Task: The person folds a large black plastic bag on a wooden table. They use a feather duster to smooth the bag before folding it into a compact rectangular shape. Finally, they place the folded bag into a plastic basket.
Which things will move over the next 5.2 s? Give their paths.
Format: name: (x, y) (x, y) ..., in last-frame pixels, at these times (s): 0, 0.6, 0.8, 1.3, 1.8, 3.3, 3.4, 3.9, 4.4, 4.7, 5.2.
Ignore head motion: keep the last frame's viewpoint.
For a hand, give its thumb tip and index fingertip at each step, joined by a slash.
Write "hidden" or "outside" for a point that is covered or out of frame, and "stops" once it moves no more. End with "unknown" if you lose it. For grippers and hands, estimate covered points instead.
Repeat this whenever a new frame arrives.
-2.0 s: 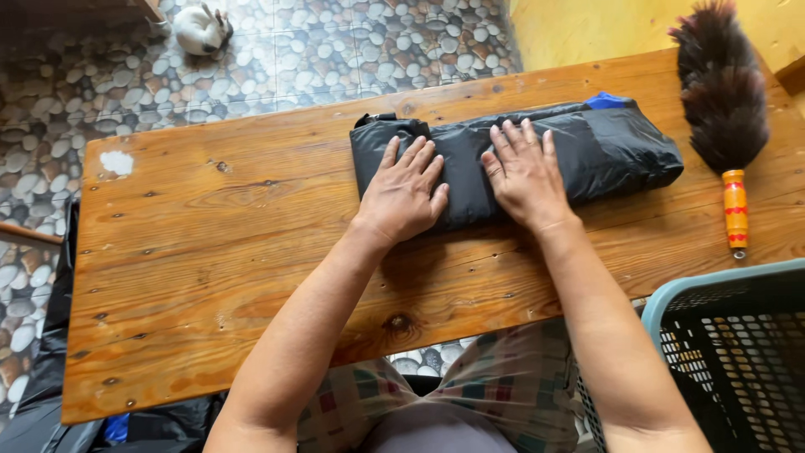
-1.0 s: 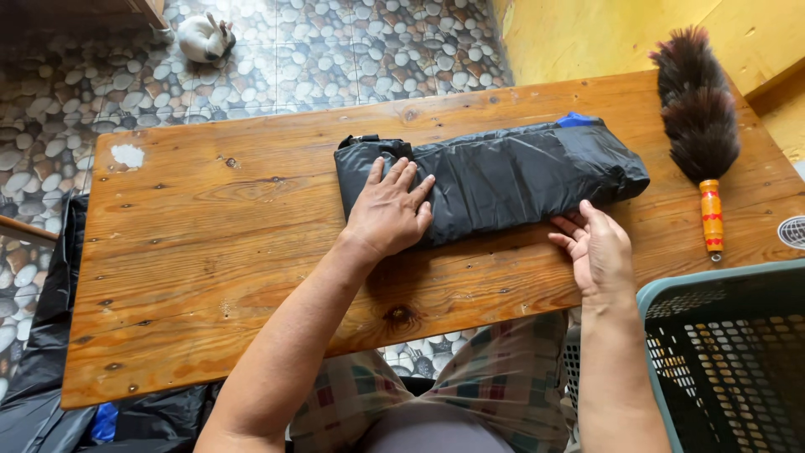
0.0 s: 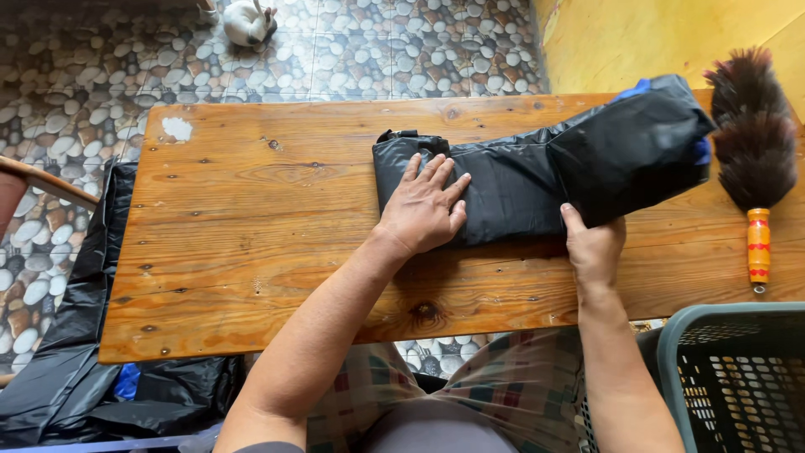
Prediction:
folded black plastic bag with blue patch: (541, 176) (468, 181) (469, 180) (469, 183) (471, 183) (473, 188) (474, 188) (476, 189) (478, 187) (476, 177) (425, 174)
left hand: (465, 206)/(468, 178) (462, 215)/(459, 174) (473, 246)/(452, 174) (456, 247)/(443, 172) (464, 252)/(455, 178) (482, 252)/(463, 177) (482, 253)/(461, 181) (482, 251)/(460, 190) (482, 250)/(457, 189) (475, 249)/(454, 185) (415, 158)/(388, 142)
right hand: (566, 205)/(596, 190) (504, 203)/(505, 188) (501, 178)/(500, 150) (470, 204)/(466, 168) (460, 221)/(458, 179) (459, 184)/(461, 153) (459, 186)/(462, 153) (492, 162)/(502, 126) (542, 200)/(559, 189) (481, 219)/(526, 183) (440, 248)/(427, 190)

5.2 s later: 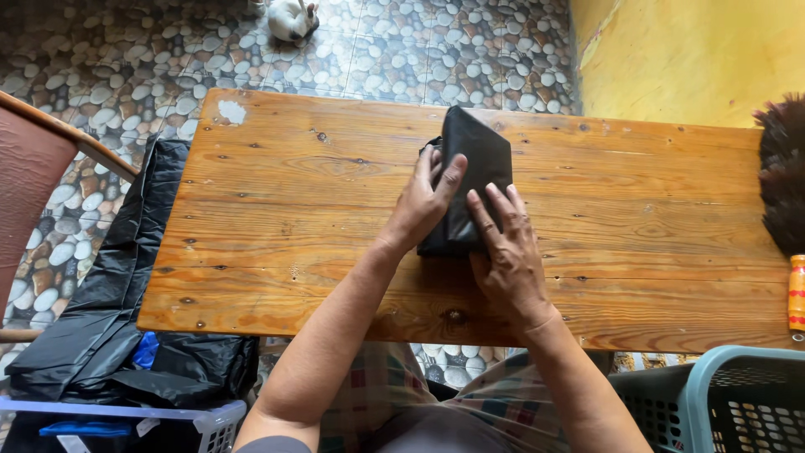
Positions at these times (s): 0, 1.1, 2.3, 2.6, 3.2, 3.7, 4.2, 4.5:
folded black plastic bag with blue patch: (470, 180) (506, 178) (522, 189) (522, 194) (530, 202) (532, 211) stops
left hand: (465, 163)/(434, 145) (482, 182)/(463, 162) (495, 220)/(474, 170) (496, 223)/(479, 173) (500, 233)/(483, 180) (502, 245)/(490, 186) stops
right hand: (474, 254)/(472, 196) (503, 194)/(525, 176) (540, 210)/(569, 186) (547, 216)/(566, 202) (550, 221)/(585, 167) (547, 238)/(571, 179) (548, 237)/(573, 182) (548, 238)/(559, 189)

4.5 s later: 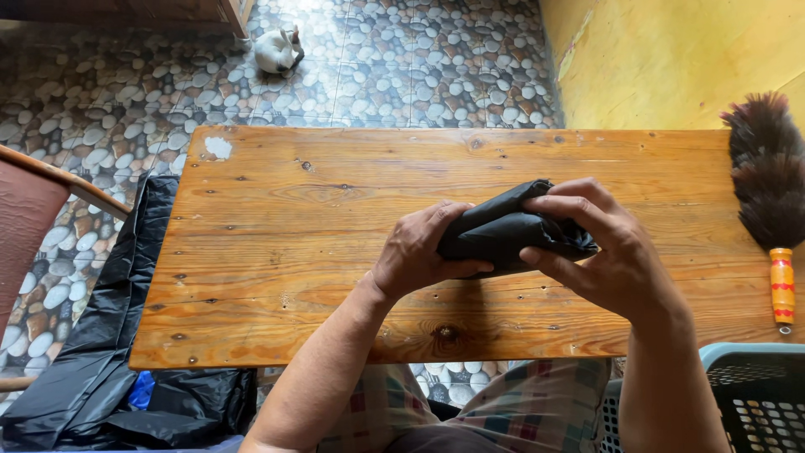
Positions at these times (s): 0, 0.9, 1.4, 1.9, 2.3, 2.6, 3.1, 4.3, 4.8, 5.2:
folded black plastic bag with blue patch: (511, 230) (511, 232) (506, 231) (503, 237) (481, 257) (478, 255) (476, 256) stops
left hand: (488, 266)/(471, 209) (488, 266)/(471, 210) (487, 264)/(470, 208) (489, 262)/(472, 210) (490, 250)/(476, 215) (483, 228)/(464, 211) (478, 224)/(455, 206) (481, 249)/(458, 207) stops
right hand: (526, 253)/(532, 206) (529, 258)/(546, 210) (524, 247)/(538, 198) (540, 221)/(566, 160) (498, 197)/(494, 172) (482, 193)/(499, 214) (477, 189)/(495, 213) (471, 214)/(470, 203) stops

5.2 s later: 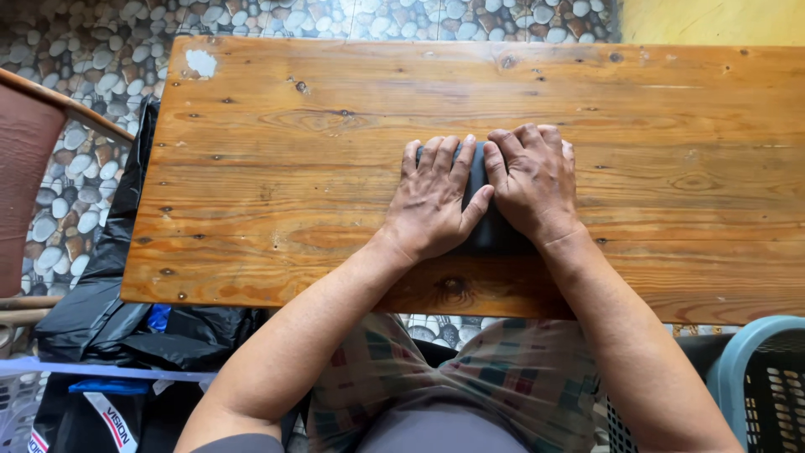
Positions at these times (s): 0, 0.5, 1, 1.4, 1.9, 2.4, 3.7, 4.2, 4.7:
folded black plastic bag with blue patch: (484, 201) (477, 201) (484, 198) (488, 173) (487, 169) (493, 168) (504, 140) (484, 162) (477, 179)
left hand: (493, 197)/(470, 143) (480, 135)/(449, 137) (468, 130)/(443, 140) (483, 131)/(467, 121) (486, 126)/(479, 119) (474, 115)/(472, 123) (483, 149)/(475, 144) (480, 131)/(477, 107) (461, 101)/(466, 115)
right hand: (485, 149)/(490, 140) (492, 147)/(495, 142) (472, 117)/(485, 143) (511, 96)/(525, 134) (523, 89)/(537, 132) (489, 116)/(505, 107) (577, 72)/(570, 106) (525, 92)/(530, 106) (479, 122)/(487, 106)

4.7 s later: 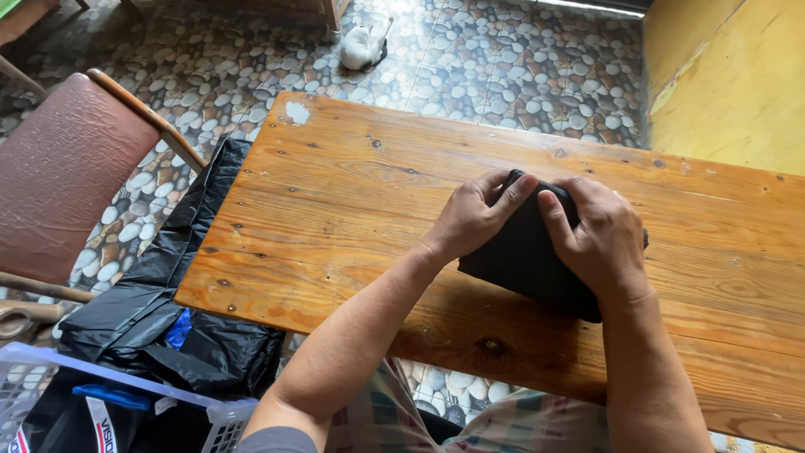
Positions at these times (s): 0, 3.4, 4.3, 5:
folded black plastic bag with blue patch: (535, 247) (444, 224) (555, 246) (556, 234)
black VISION pouch with blue zipper: hidden outside (330, 241) (354, 229)
left hand: (532, 176)/(531, 189) outside (284, 267)/(247, 225) (458, 228)/(440, 197)
right hand: (545, 196)/(551, 185) (418, 164)/(437, 186) (555, 177)/(565, 194) (573, 187)/(569, 193)

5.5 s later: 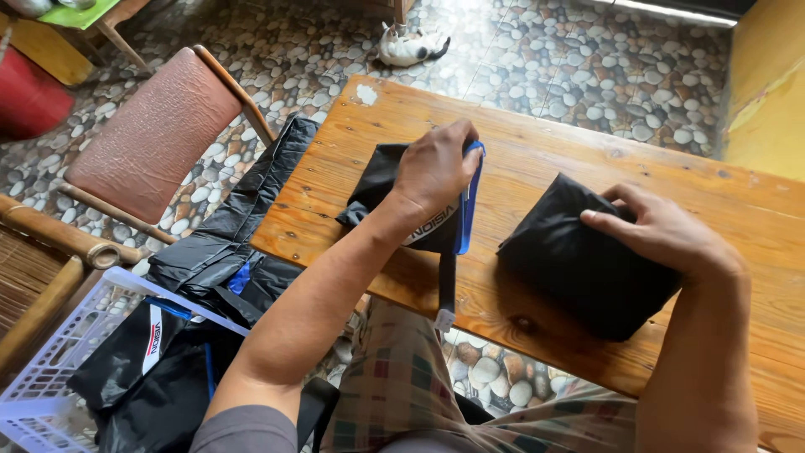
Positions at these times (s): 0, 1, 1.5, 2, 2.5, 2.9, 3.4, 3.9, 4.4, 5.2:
folded black plastic bag with blue patch: (589, 258) (545, 229) (551, 229) (544, 221) (538, 228) (535, 230) (544, 243) (548, 236) (542, 249) hidden
black VISION pouch with blue zipper: (409, 201) (428, 122) (434, 131) (428, 137) (454, 111) (457, 97) (467, 87) (569, 90) (600, 151) (572, 205)
left hand: (481, 151)/(474, 143) (530, 153)/(536, 132) (510, 168)/(522, 146) (503, 153)/(507, 136) (515, 153)/(530, 131) (515, 161)/(525, 137) (538, 203)/(563, 171) (520, 203)/(492, 124) (533, 232)/(520, 167) (525, 253)/(518, 200)
right hand: (585, 215)/(595, 215) (542, 217)/(576, 168) (551, 218)/(583, 169) (544, 216)/(575, 170) (526, 207)/(552, 166) (522, 209)/(540, 166) (537, 208)/(572, 142) (587, 211)/(624, 185) (587, 248)/(616, 211) (581, 262)/(600, 215)

